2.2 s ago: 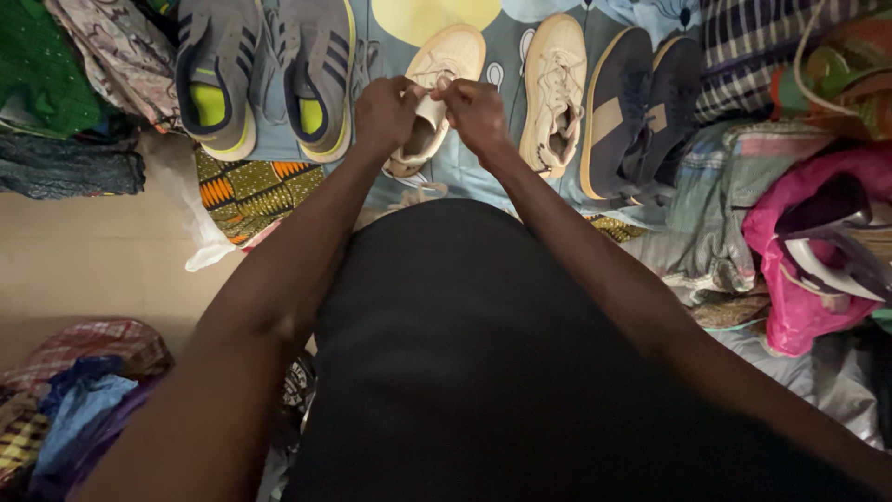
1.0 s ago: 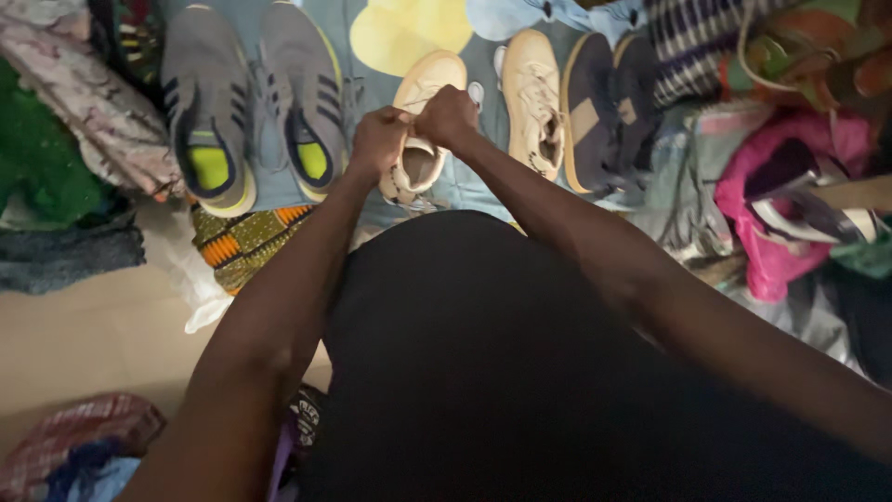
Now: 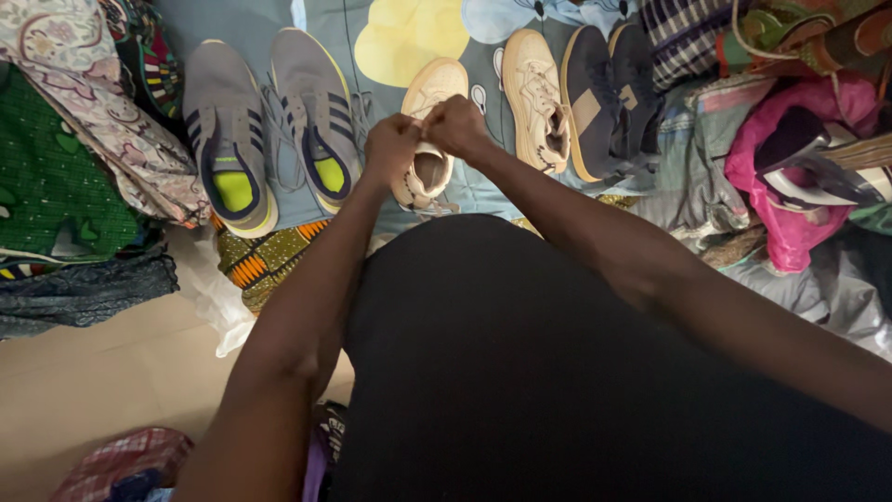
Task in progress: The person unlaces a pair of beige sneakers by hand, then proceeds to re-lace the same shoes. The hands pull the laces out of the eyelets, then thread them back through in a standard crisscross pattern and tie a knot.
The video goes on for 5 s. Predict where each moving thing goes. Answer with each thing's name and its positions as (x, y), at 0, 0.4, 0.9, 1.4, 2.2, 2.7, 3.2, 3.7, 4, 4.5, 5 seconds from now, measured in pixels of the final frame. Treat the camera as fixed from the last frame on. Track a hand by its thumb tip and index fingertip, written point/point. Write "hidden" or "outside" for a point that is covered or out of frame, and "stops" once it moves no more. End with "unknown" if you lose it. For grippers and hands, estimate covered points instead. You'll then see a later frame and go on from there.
beige sneaker: (429, 128) (428, 132) (428, 128) (429, 130) (444, 127) (447, 125) (441, 116) (422, 119) stops
beige shoelace: (422, 120) (421, 115) (413, 117) (405, 134) (438, 115) (441, 112) (442, 110) (426, 119) (420, 120) stops
left hand: (417, 126)/(415, 127) (413, 121)/(414, 128) (390, 121)/(402, 127) (379, 137)/(374, 140) (421, 121)/(419, 112) (425, 113)/(421, 117) (461, 125)/(443, 135) (446, 158)/(451, 162) (425, 137)/(431, 142) (427, 140)/(423, 148) (412, 133)/(411, 133)
right hand: (421, 127)/(429, 129) (423, 119)/(428, 105) (426, 118)/(425, 102) (424, 137)/(418, 126) (450, 147)/(454, 123) (454, 148)/(459, 122) (455, 134)/(458, 120) (455, 136)/(449, 130) (445, 139)/(436, 137) (436, 137)/(429, 138) (437, 141)/(429, 138)

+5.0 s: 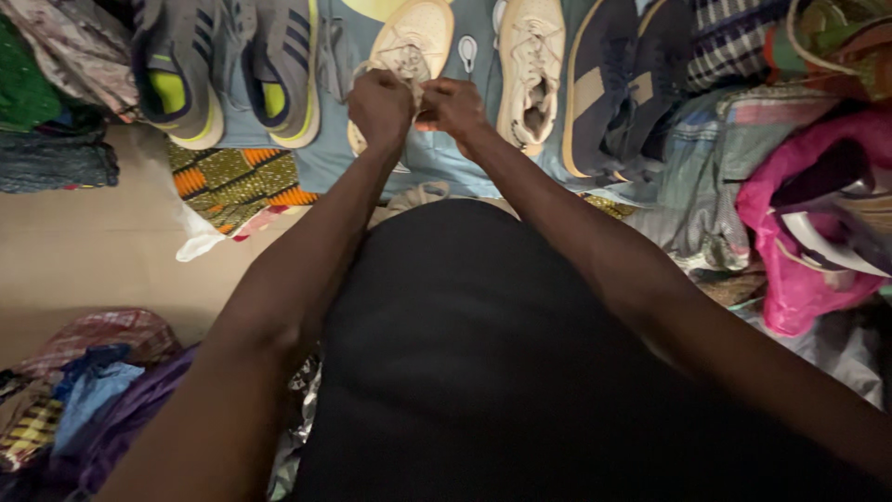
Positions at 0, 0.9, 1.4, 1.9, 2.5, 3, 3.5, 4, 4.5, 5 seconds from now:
beige sneaker: (406, 64) (410, 61) (408, 65) (408, 65) (404, 72) (416, 77) (427, 70) (416, 77) (409, 81) (409, 81)
left hand: (397, 81)/(397, 80) (403, 79)/(400, 83) (407, 75)/(401, 85) (408, 84)/(403, 92) (402, 101)/(401, 89) (386, 89)/(383, 93) (404, 82)/(399, 75) (402, 73)/(400, 69) (398, 76)/(397, 70) (400, 76)/(395, 75)
right hand: (425, 94)/(420, 90) (428, 89)/(421, 89) (425, 91)/(416, 86) (425, 92)/(420, 96) (445, 67)/(444, 70) (463, 59)/(452, 42) (425, 87)/(421, 67) (418, 73)/(422, 66) (413, 78)/(420, 67) (404, 76)/(416, 69)

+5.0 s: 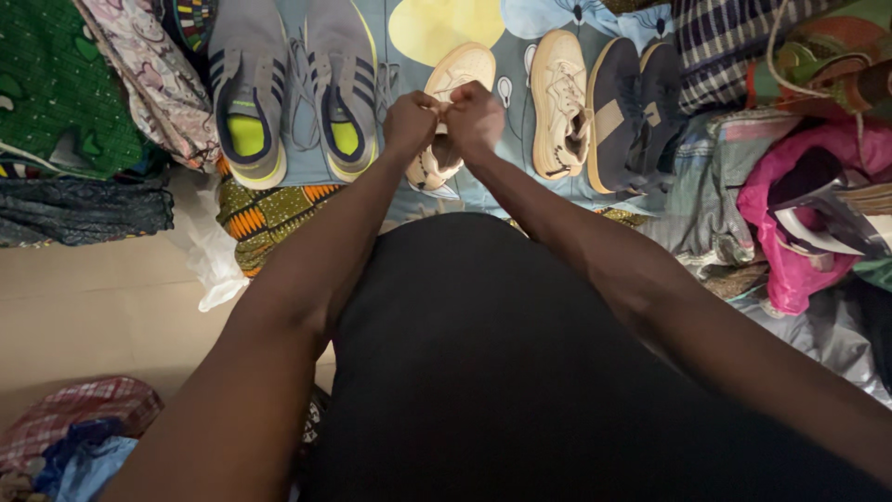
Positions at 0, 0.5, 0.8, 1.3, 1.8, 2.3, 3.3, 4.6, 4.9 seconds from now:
beige shoelace: (445, 102) (441, 103) (439, 103) (442, 111) (427, 109) (444, 121) (435, 101) (428, 113) (438, 107)
left hand: (441, 107)/(434, 107) (434, 112)/(436, 108) (437, 113)/(447, 109) (436, 114)/(440, 120) (409, 105)/(418, 105) (437, 119)/(436, 121) (415, 107)/(413, 97) (397, 117)/(392, 104) (416, 99)/(420, 87)
right hand: (445, 107)/(455, 101) (439, 110)/(448, 97) (442, 111)/(443, 91) (442, 109)/(444, 106) (444, 119)/(440, 105) (440, 128)/(445, 116) (448, 131)/(455, 104) (459, 101)/(449, 86) (464, 115)/(458, 112)

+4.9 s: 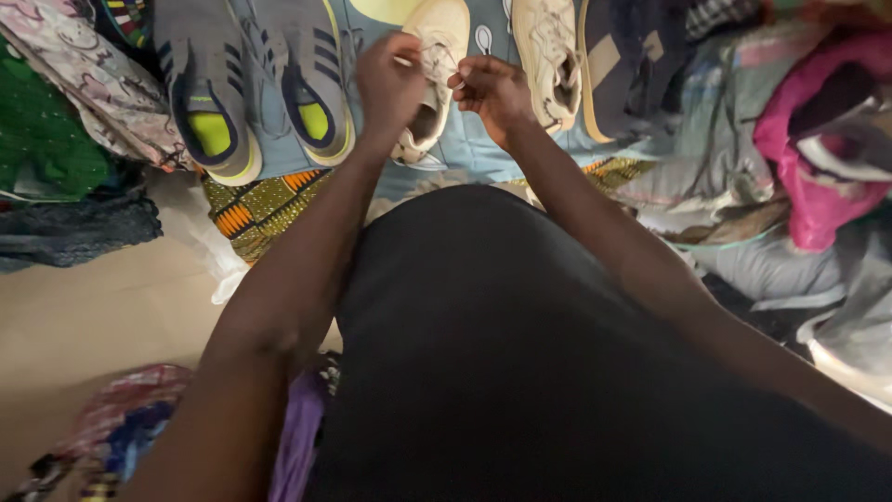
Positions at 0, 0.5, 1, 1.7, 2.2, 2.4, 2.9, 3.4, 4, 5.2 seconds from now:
beige sneaker: (432, 75) (432, 75) (447, 72) (442, 75) (440, 72) (438, 74) (445, 72) (459, 68) (472, 62) (472, 47)
beige shoelace: (438, 66) (460, 56) (473, 58) (476, 56) (470, 61) (468, 62) (486, 60) (511, 54) (526, 47) (493, 41)
left hand: (412, 59)/(415, 45) (459, 87)/(455, 85) (440, 82)/(442, 81) (458, 111)/(455, 118) (452, 98)/(452, 101) (450, 97)/(448, 97) (457, 90)/(445, 96) (470, 89)/(464, 93) (476, 84)/(469, 90) (476, 81)/(465, 55)
right hand: (467, 71)/(461, 68) (456, 95)/(460, 80) (445, 84)/(461, 61) (463, 83)/(461, 74) (463, 85)/(456, 79) (466, 87)/(459, 80) (474, 88)/(463, 82) (474, 86)/(470, 88) (483, 87)/(471, 84) (512, 43)/(510, 54)

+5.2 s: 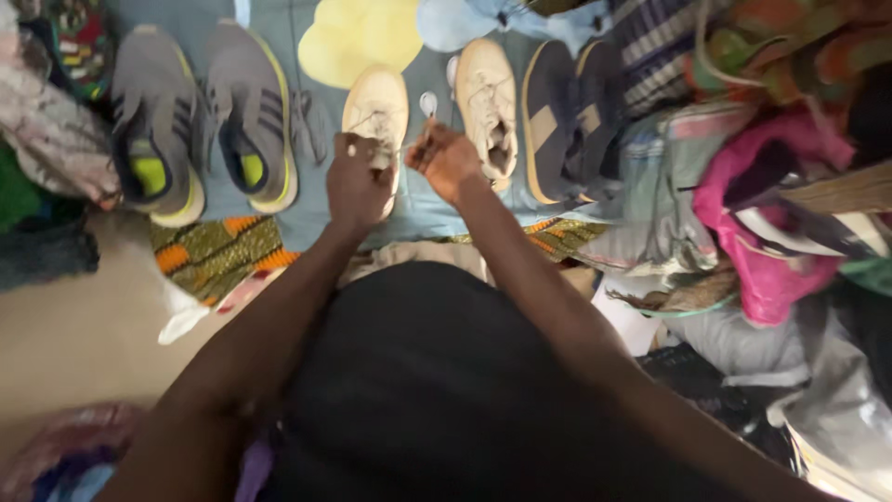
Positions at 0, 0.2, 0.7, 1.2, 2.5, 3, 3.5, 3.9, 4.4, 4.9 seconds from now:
beige sneaker: (374, 137) (370, 138) (385, 140) (389, 155) (423, 125) (412, 134) (447, 132) stops
beige shoelace: (383, 137) (371, 139) (370, 141) (374, 163) (425, 133) stops
grey shoelace: (307, 128) (307, 128) (307, 128) (307, 128) (307, 128) (307, 128) (307, 128) (307, 128) (360, 118) (310, 135)
left hand: (389, 161)/(378, 139) (376, 161)/(363, 153) (369, 156)/(369, 159) (382, 188)/(366, 167) (412, 164)/(405, 140) (404, 157)/(381, 149) (342, 151)/(333, 146) (311, 160)/(312, 153) (317, 170)/(317, 161) (323, 119)/(330, 144)
right hand: (434, 123)/(432, 134) (412, 150)/(408, 154) (421, 153)/(418, 156) (389, 179)/(420, 170) (443, 152)/(447, 133) (434, 147)/(440, 125) (348, 160)/(348, 152) (364, 158)/(370, 147) (371, 144)/(381, 131) (319, 154)/(317, 159)

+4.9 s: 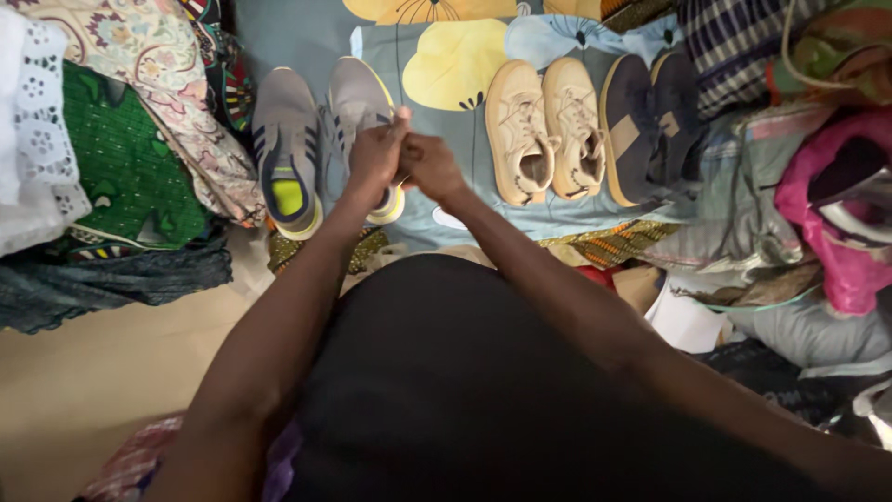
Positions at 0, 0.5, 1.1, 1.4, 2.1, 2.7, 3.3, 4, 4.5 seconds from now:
grey shoelace: (399, 132) (373, 149) (390, 172) (386, 189) (379, 189) (339, 196) (366, 184) (362, 214) (366, 201)
left hand: (405, 120)/(408, 145) (337, 116)/(356, 139) (351, 135)/(350, 160) (325, 124)/(330, 149) (406, 160)/(408, 165) (379, 156)/(380, 158) (312, 139)/(317, 148) (334, 148)/(332, 142) (366, 116)/(375, 118)
right hand: (399, 155)/(396, 159) (427, 136)/(418, 145) (485, 136)/(479, 136) (524, 117)/(514, 121) (420, 143)/(414, 148) (361, 155)/(360, 151) (492, 113)/(481, 109) (423, 115)/(415, 110) (381, 151)/(375, 154)

